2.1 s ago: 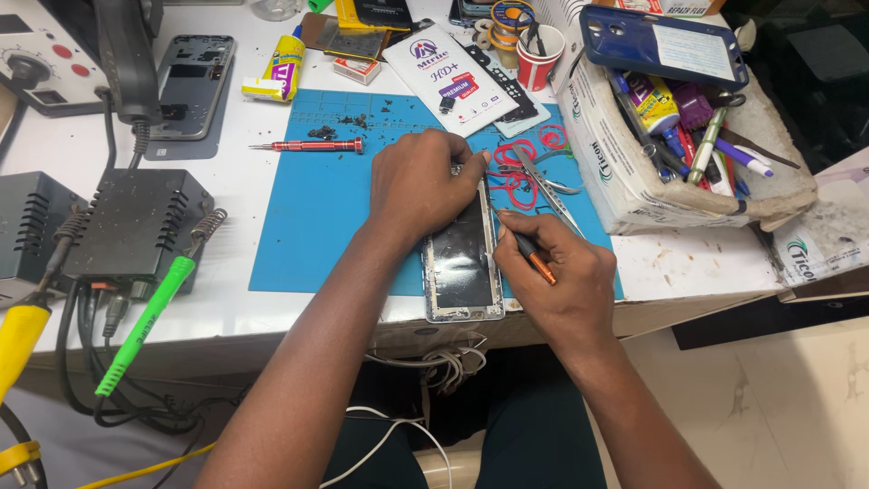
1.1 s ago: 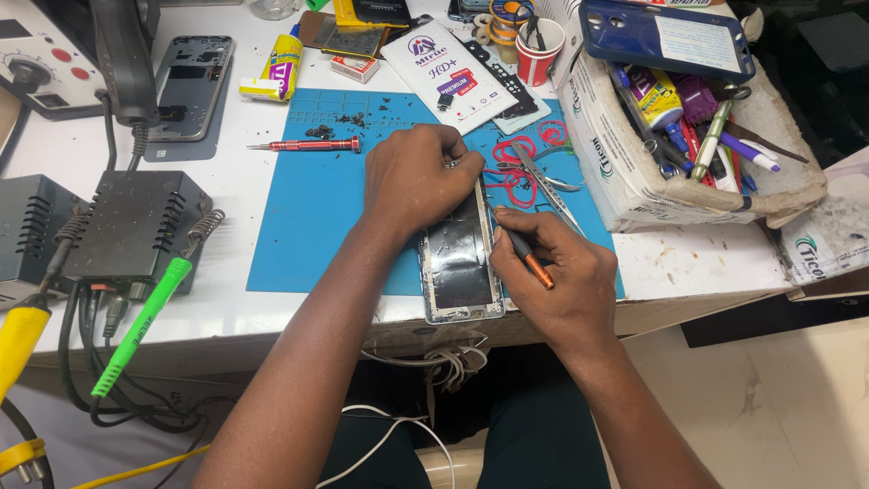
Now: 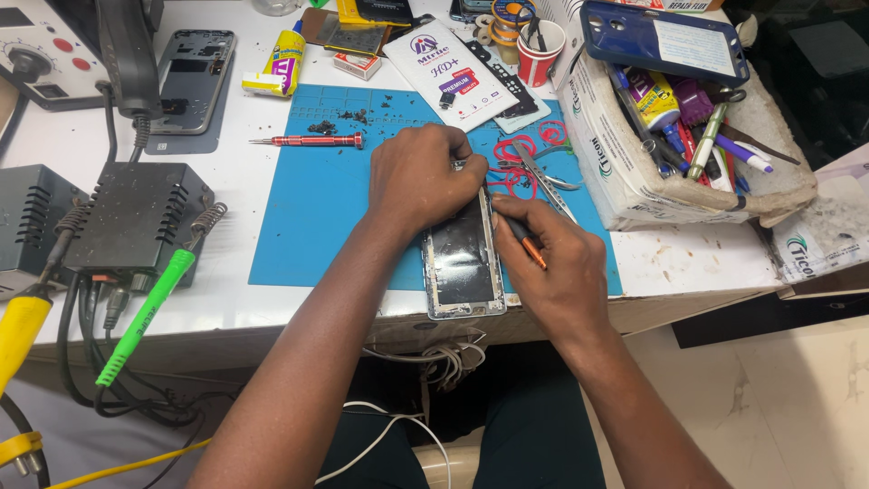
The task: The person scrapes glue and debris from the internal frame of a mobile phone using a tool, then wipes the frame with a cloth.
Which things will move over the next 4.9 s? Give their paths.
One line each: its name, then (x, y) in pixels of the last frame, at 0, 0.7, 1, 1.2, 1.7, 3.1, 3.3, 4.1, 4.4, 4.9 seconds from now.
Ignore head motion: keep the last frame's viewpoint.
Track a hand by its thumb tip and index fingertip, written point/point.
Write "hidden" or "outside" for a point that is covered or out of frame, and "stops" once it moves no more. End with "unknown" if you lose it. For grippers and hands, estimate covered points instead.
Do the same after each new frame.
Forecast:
copper scraping tool with black grip: (519, 232) (607, 166) (643, 161) (586, 189) (545, 220) (622, 198) (635, 195) (532, 235) (534, 236) (519, 245)
right hand: (499, 224)/(504, 199) (569, 157)/(567, 159) (612, 174)/(592, 180) (548, 191)/(546, 181) (517, 218)/(525, 193) (589, 195)/(583, 186) (603, 193)/(591, 189) (511, 225)/(514, 211) (514, 225)/(515, 211) (499, 230)/(510, 220)

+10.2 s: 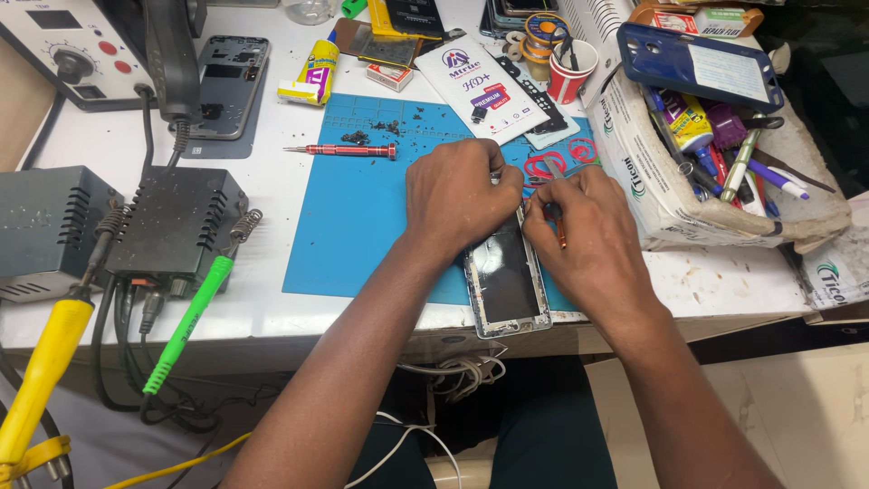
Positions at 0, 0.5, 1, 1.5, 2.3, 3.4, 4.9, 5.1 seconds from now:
copper scraping tool with black grip: (553, 216) (555, 219) (601, 215) (600, 217) (563, 246) (560, 244) (557, 241) (569, 238)
right hand: (530, 213)/(543, 200) (531, 215)/(543, 204) (578, 197)/(572, 193) (573, 194)/(572, 170) (537, 230)/(540, 220) (537, 230)/(541, 222) (537, 226)/(543, 213) (546, 219)/(553, 205)

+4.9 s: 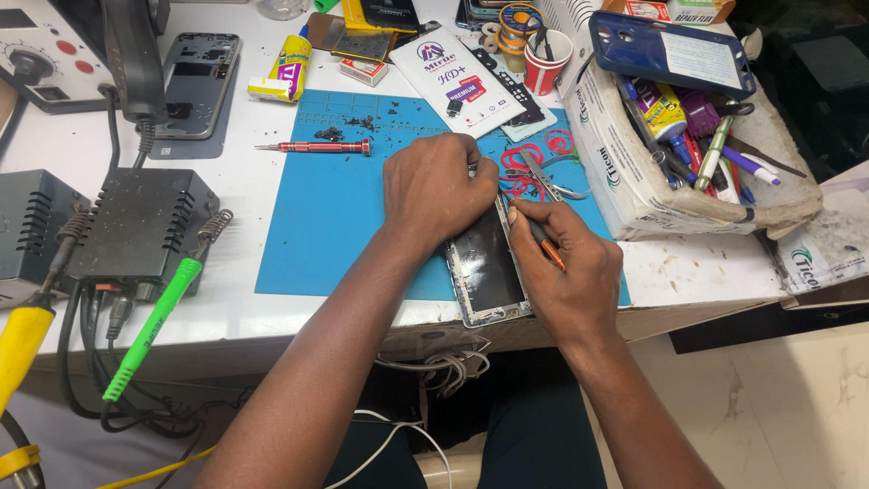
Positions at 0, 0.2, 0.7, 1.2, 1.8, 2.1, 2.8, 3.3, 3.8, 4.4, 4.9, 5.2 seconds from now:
copper scraping tool with black grip: (536, 234) (547, 230) (575, 238) (688, 229) (598, 225) (564, 230) (551, 237) stops
right hand: (515, 219)/(522, 205) (524, 211)/(531, 197) (551, 215)/(560, 196) (658, 220)/(649, 213) (559, 217)/(558, 210) (530, 219)/(537, 196) (524, 222)/(527, 215) (530, 217)/(525, 214) stops

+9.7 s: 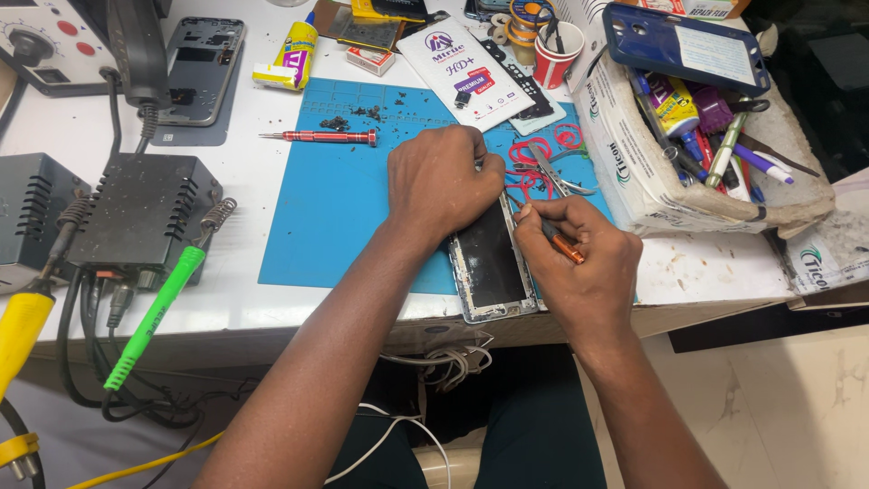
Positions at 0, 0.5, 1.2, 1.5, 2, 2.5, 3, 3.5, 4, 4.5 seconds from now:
copper scraping tool with black grip: (546, 228) (541, 229) (544, 236) (543, 236) (540, 235) (571, 219) (542, 194) (575, 175) (558, 191) (545, 198)
right hand: (526, 213)/(532, 215) (522, 213)/(526, 210) (523, 219)/(530, 206) (523, 220)/(529, 212) (518, 219)/(525, 211) (540, 185)/(538, 175) (521, 195)/(526, 178) (547, 174)/(554, 168) (520, 199)/(525, 171) (517, 199)/(525, 184)

